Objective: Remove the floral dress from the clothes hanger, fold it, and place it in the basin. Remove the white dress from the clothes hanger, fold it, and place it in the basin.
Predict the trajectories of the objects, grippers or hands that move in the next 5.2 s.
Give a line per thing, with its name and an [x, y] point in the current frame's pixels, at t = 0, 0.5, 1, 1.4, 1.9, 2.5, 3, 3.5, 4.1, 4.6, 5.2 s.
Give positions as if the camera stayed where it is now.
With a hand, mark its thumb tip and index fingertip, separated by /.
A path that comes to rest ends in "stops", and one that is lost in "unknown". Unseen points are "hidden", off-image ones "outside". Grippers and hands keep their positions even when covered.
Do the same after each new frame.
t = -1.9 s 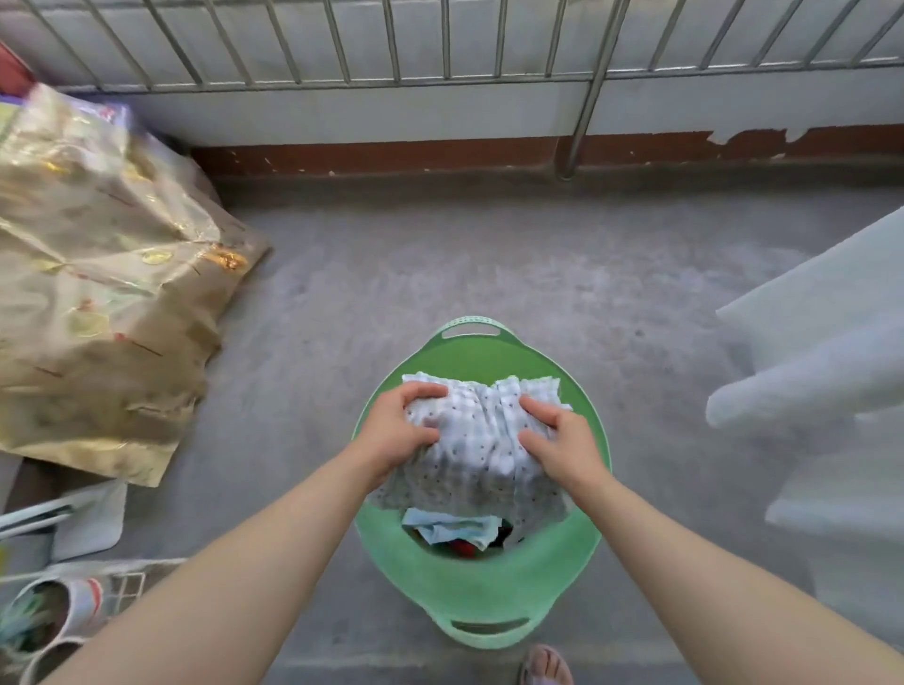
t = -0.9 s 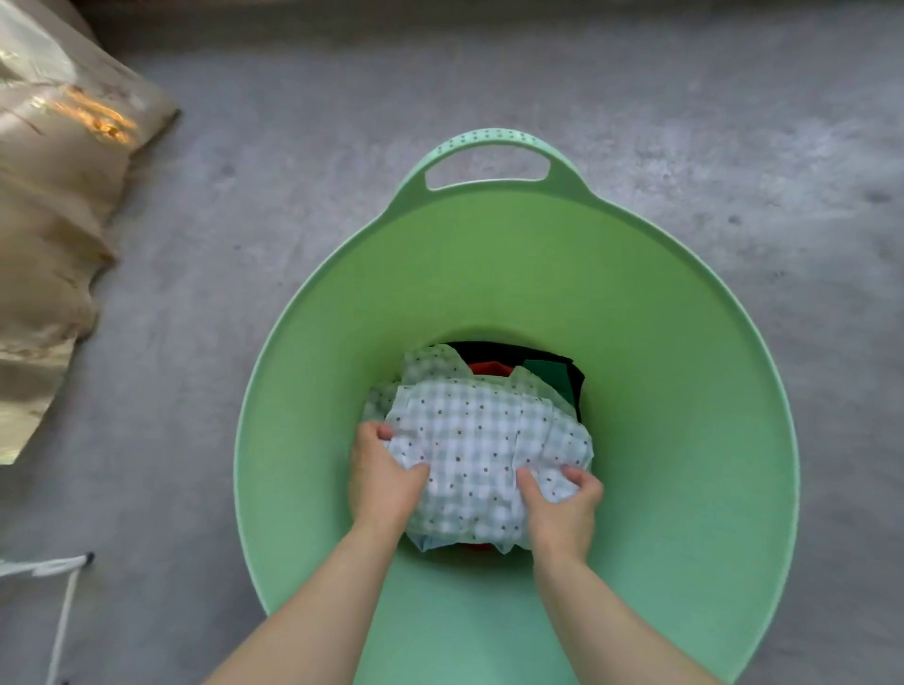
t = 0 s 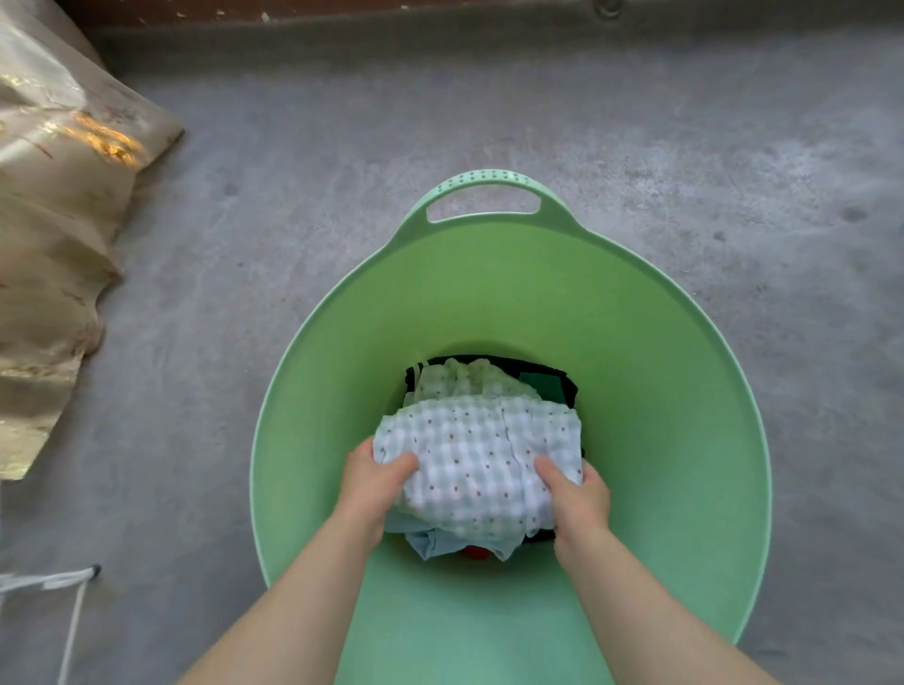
checked floral dress: [477, 459] [497, 424] [491, 423] [460, 466] [458, 472] [459, 473] [468, 502] [468, 502] [468, 502] hidden hidden
left hand: [418, 461]/[411, 438] [436, 410]/[428, 387] [451, 442]/[441, 429] [403, 486]/[367, 462] [419, 508]/[468, 420] [446, 535]/[466, 429] [444, 468]/[465, 460] unknown
right hand: [531, 460]/[546, 452] [542, 418]/[556, 421] [522, 435]/[525, 444] [491, 526]/[499, 489] [490, 558]/[489, 445] [517, 509]/[488, 437] [621, 551]/[585, 519] unknown

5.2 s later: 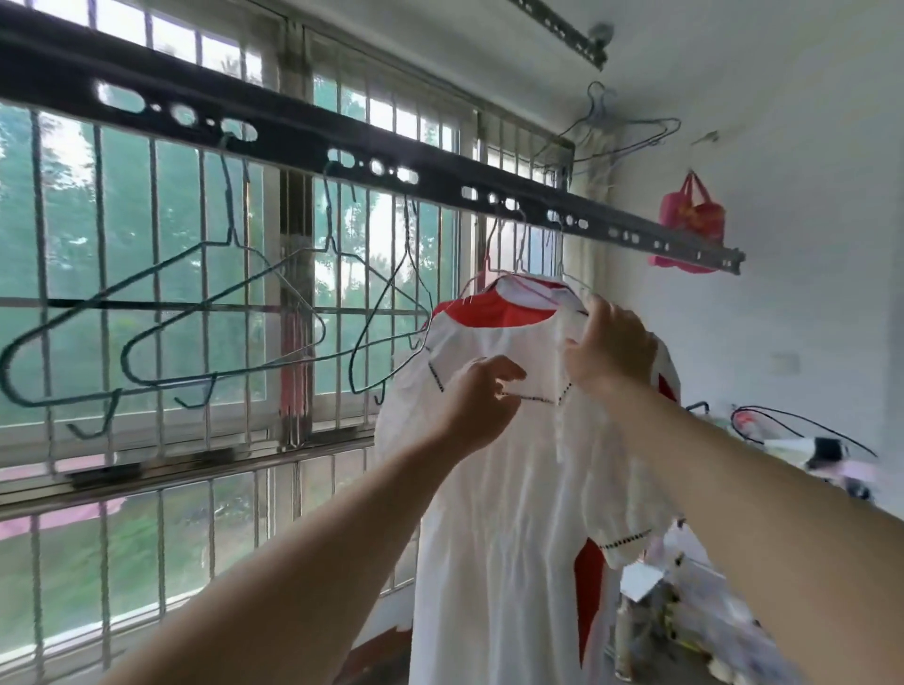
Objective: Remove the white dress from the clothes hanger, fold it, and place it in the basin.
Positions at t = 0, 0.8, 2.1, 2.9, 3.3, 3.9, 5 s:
white dress with dark trim: [508, 473] [464, 487] [355, 557] outside outside outside outside
pink wire clothes hanger: [489, 282] [489, 282] [452, 295] [509, 333] stops
left hand: [509, 396]/[523, 373] [494, 318]/[475, 296] [359, 402]/[368, 382] [406, 527]/[429, 506] [240, 624]/[263, 579] outside outside
right hand: [570, 334]/[592, 298] [481, 316]/[479, 332] [442, 244]/[413, 269] [432, 624]/[416, 588] outside [211, 661]/[246, 646] [170, 645]/[162, 608]

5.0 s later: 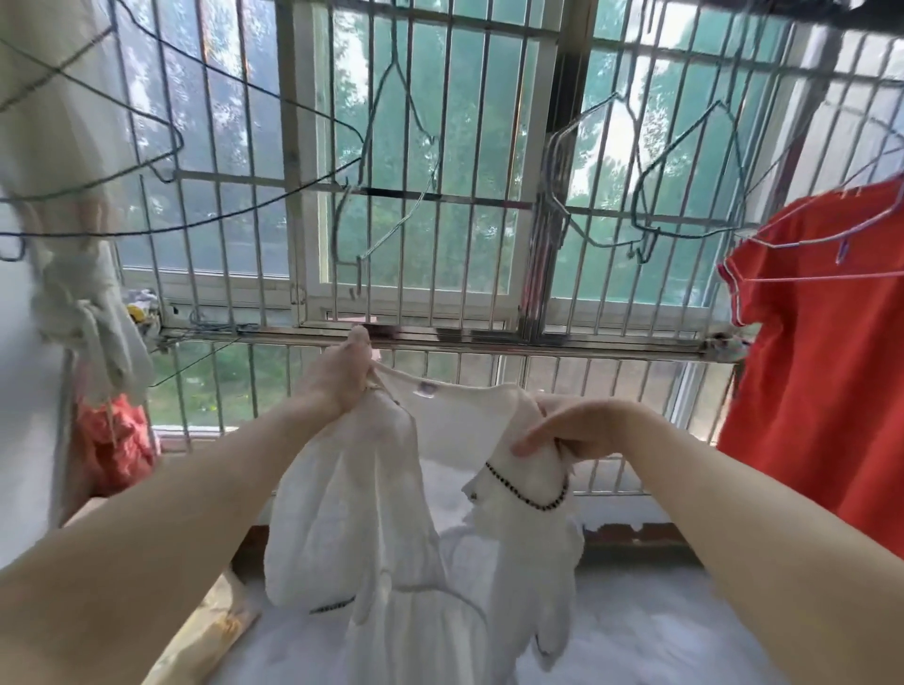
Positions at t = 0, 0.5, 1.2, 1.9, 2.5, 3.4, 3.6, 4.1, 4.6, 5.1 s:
white dress with dark trim: [424, 544] [404, 539] [383, 513] [370, 481] [401, 467] [396, 531] [400, 536] [406, 520] [408, 531] [401, 539]
left hand: [360, 355]/[364, 358] [379, 383]/[367, 408] [401, 409]/[401, 383] [367, 416]/[355, 365] [320, 398]/[315, 414] [425, 487]/[412, 466] [412, 452]/[409, 453] [375, 421]/[386, 419] [384, 400]/[395, 416] [376, 431]/[340, 413]
right hand: [510, 453]/[494, 426] [449, 399]/[454, 410] [394, 369]/[382, 369] [377, 372]/[380, 377] [431, 344]/[432, 357] [425, 382]/[432, 392] [414, 379]/[420, 386] [427, 451]/[422, 449] [421, 447]/[417, 444] [415, 476]/[424, 386]

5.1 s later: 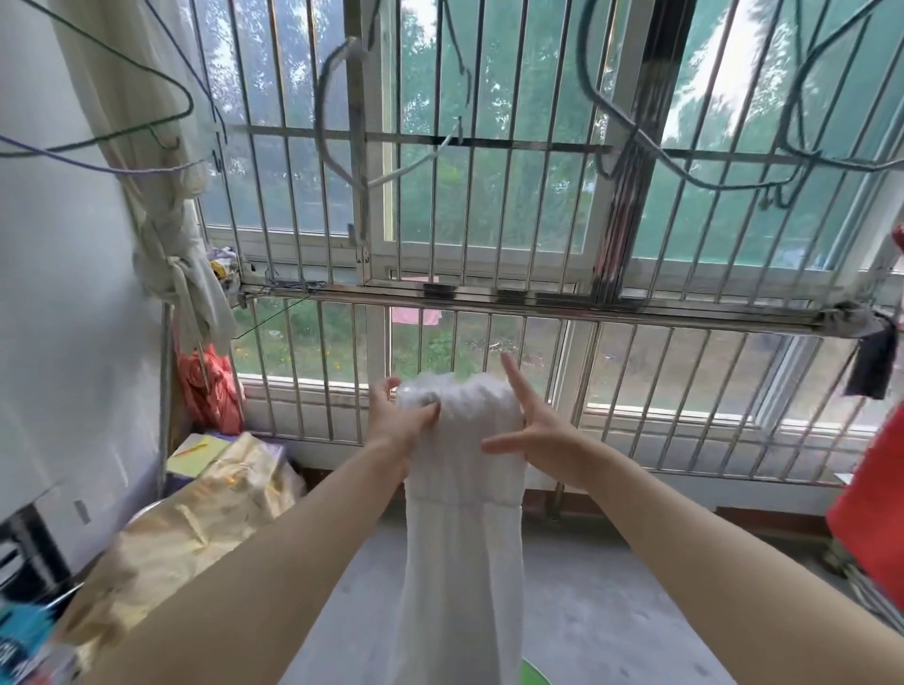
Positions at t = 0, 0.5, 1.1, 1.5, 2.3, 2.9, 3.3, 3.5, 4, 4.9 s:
white dress with dark trim: [463, 516] [466, 528] [488, 512] [515, 513] [478, 529] [499, 554] [507, 569] [505, 578] [477, 573] [449, 553]
left hand: [440, 400]/[403, 379] [457, 415]/[451, 396] [487, 484]/[454, 403] [490, 456]/[489, 438] [452, 414]/[469, 426] [487, 499]/[437, 423] [492, 533]/[493, 443] [489, 536]/[488, 449] [463, 491]/[466, 478] [447, 451]/[444, 429]
right hand: [481, 453]/[493, 355] [493, 448]/[504, 418] [513, 398]/[523, 371] [550, 362]/[526, 374] [502, 489]/[503, 445] [528, 440]/[554, 449] [528, 478]/[558, 438] [526, 499]/[537, 436] [516, 487]/[532, 455] [498, 498]/[490, 469]

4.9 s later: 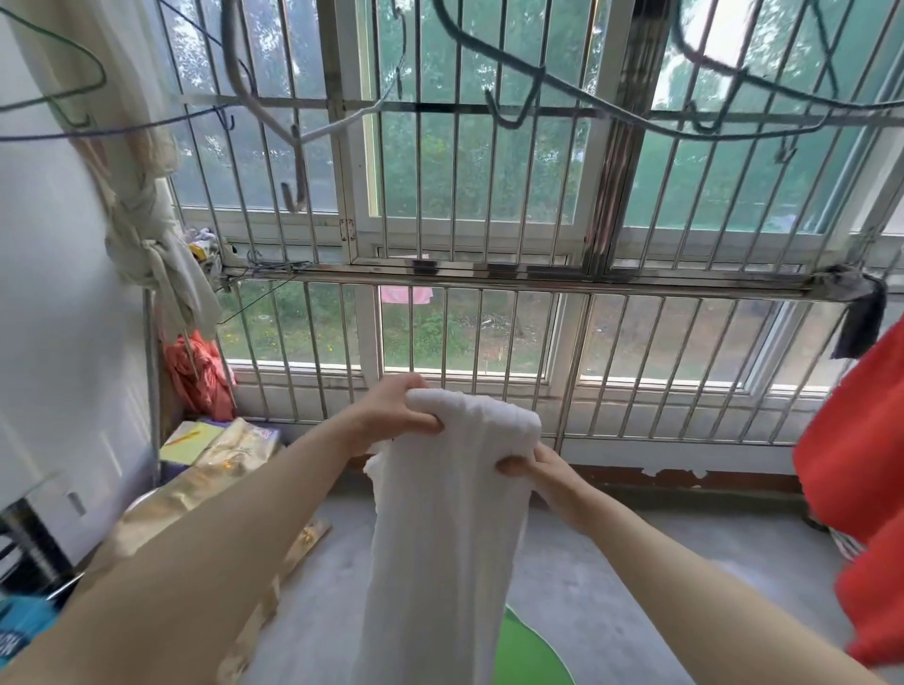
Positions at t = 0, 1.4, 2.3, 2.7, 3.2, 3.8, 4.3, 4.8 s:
white dress with dark trim: [446, 530] [467, 607] [497, 610] [490, 642] [450, 621] [452, 524] [447, 530] [464, 511]
left hand: [440, 429]/[437, 407] [448, 494]/[428, 463] [466, 579]/[489, 493] [454, 561]/[466, 535] [431, 530]/[420, 527] [407, 472]/[416, 455] [400, 463]/[404, 449] [401, 439]/[419, 446]
right hand: [494, 473]/[485, 445] [548, 461]/[501, 489] [521, 523]/[513, 551] [524, 524]/[516, 553] [534, 523]/[549, 530] [473, 559]/[537, 470] [495, 545]/[497, 552] [491, 533]/[477, 522]

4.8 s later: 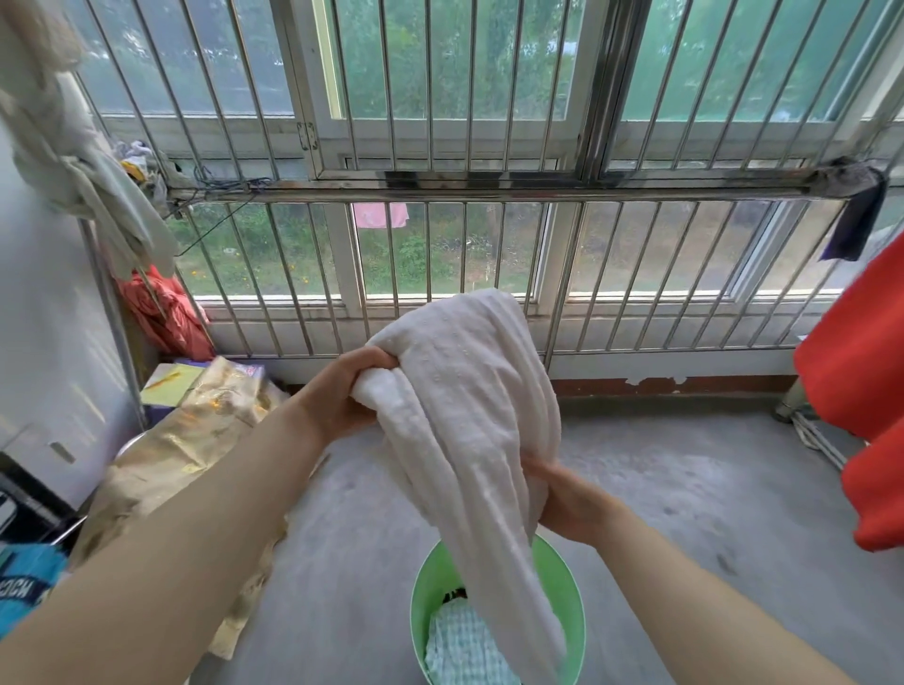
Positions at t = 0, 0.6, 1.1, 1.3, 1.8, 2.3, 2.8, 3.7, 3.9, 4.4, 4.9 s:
white dress with dark trim: [473, 438] [472, 503] [491, 577] [497, 565] [489, 548] [485, 573] [491, 643] [485, 647] [483, 642] [479, 639] [475, 642]
left hand: [399, 368]/[419, 374] [436, 472]/[447, 455] [470, 548]/[476, 536] [477, 542]/[481, 533] [470, 542]/[473, 528] [456, 591]/[460, 569] [468, 660]/[468, 640] [458, 612]/[444, 613] [453, 610]/[444, 611] [450, 628]/[433, 600] outside/[464, 618]
right hand: [505, 459]/[484, 446] [504, 484]/[546, 413] [544, 540]/[513, 508] [527, 571]/[510, 494] [511, 545]/[508, 529] [506, 592]/[506, 575] [514, 663]/[515, 659] [502, 623]/[519, 634] [501, 623]/[506, 632] [504, 619]/[521, 611] [479, 663]/[484, 611]

